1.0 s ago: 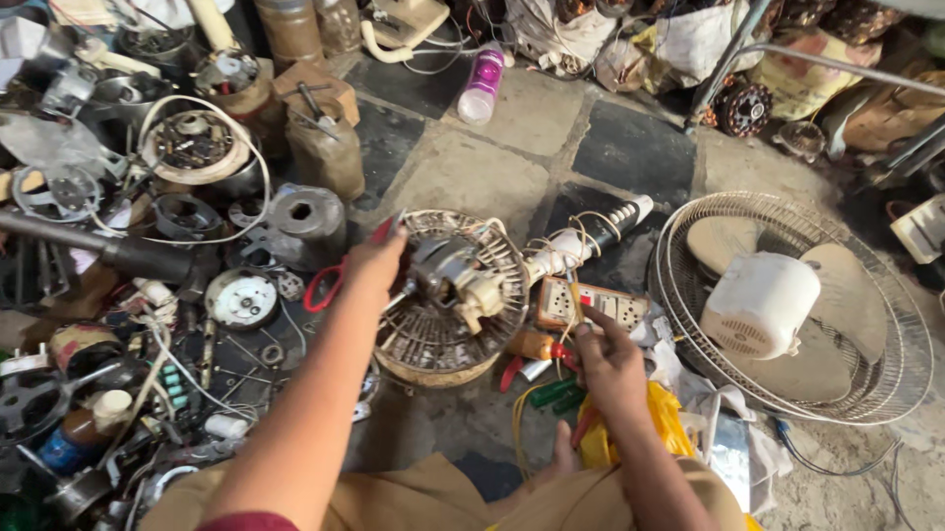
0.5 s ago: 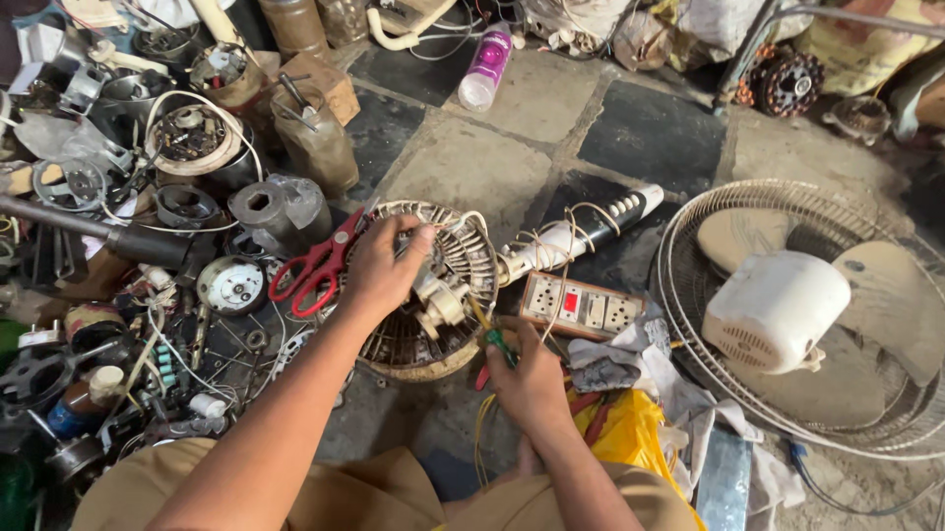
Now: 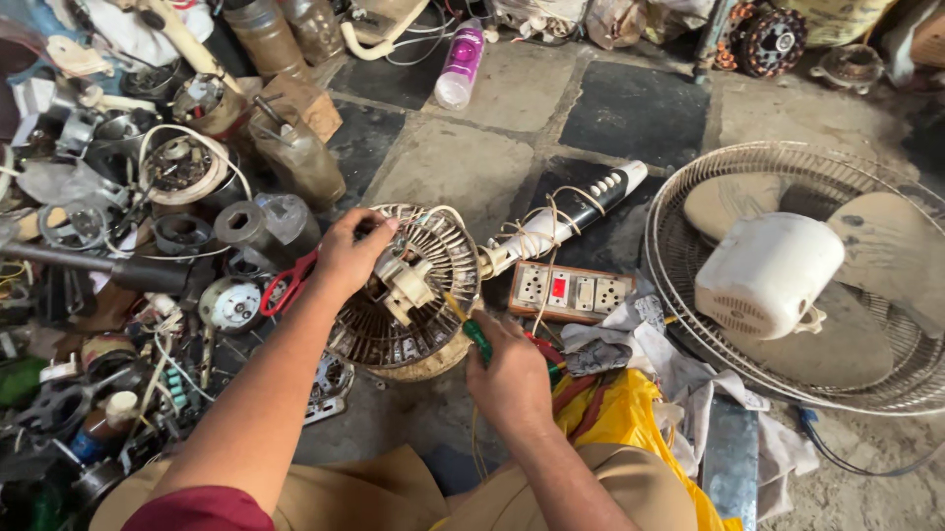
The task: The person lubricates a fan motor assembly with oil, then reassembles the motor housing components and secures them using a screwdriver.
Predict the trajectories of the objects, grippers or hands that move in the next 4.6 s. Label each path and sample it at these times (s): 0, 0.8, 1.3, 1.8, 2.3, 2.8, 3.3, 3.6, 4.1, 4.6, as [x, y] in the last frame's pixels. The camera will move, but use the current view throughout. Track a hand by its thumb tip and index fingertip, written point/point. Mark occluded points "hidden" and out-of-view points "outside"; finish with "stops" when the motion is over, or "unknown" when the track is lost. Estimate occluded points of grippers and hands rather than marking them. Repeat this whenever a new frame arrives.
green and yellow screwdriver: [468, 326] [463, 324] [462, 322] [460, 311] [467, 317] [478, 314] [471, 319] [488, 325] [417, 422] [398, 419]
metal fan motor assembly with cream gearbox: [396, 276] [399, 276] [398, 276] [399, 279] [403, 282] [402, 278] [401, 277] [397, 270] [423, 278] [417, 273]
left hand: [395, 225]/[383, 223] [397, 225]/[387, 231] [396, 223]/[388, 226] [396, 228]/[387, 234] [387, 227]/[387, 235] [388, 228]/[387, 236] [392, 228]/[392, 235] [352, 221]/[341, 214] [373, 230]/[375, 233] [371, 222]/[374, 227]
right hand: [475, 349]/[478, 310] [477, 347]/[468, 311] [478, 349]/[469, 311] [472, 338]/[466, 309] [478, 339]/[468, 307] [478, 302]/[472, 307] [474, 312]/[465, 314] [494, 331]/[494, 322] [424, 438]/[423, 409] [402, 361]/[434, 309]

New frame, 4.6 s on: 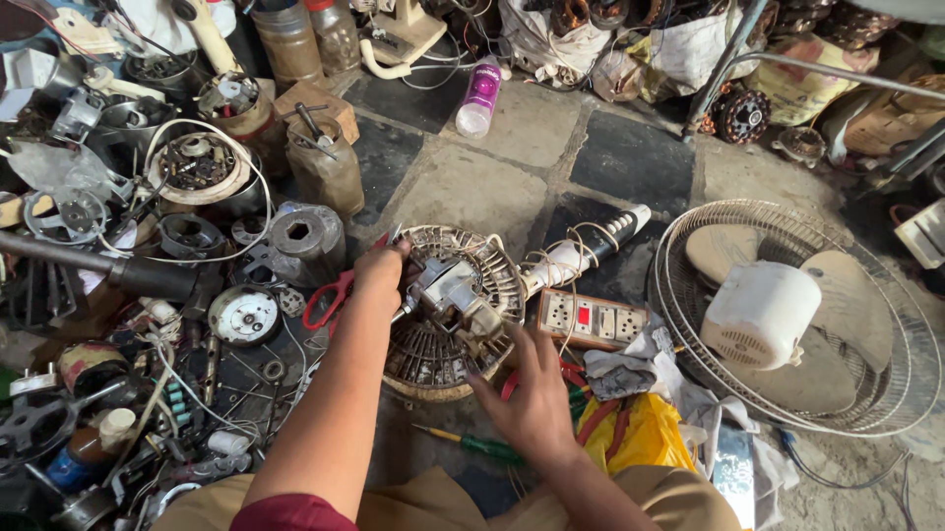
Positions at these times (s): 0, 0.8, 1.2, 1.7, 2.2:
right hand: [474, 379]/[509, 328] [445, 338]/[492, 271] stops

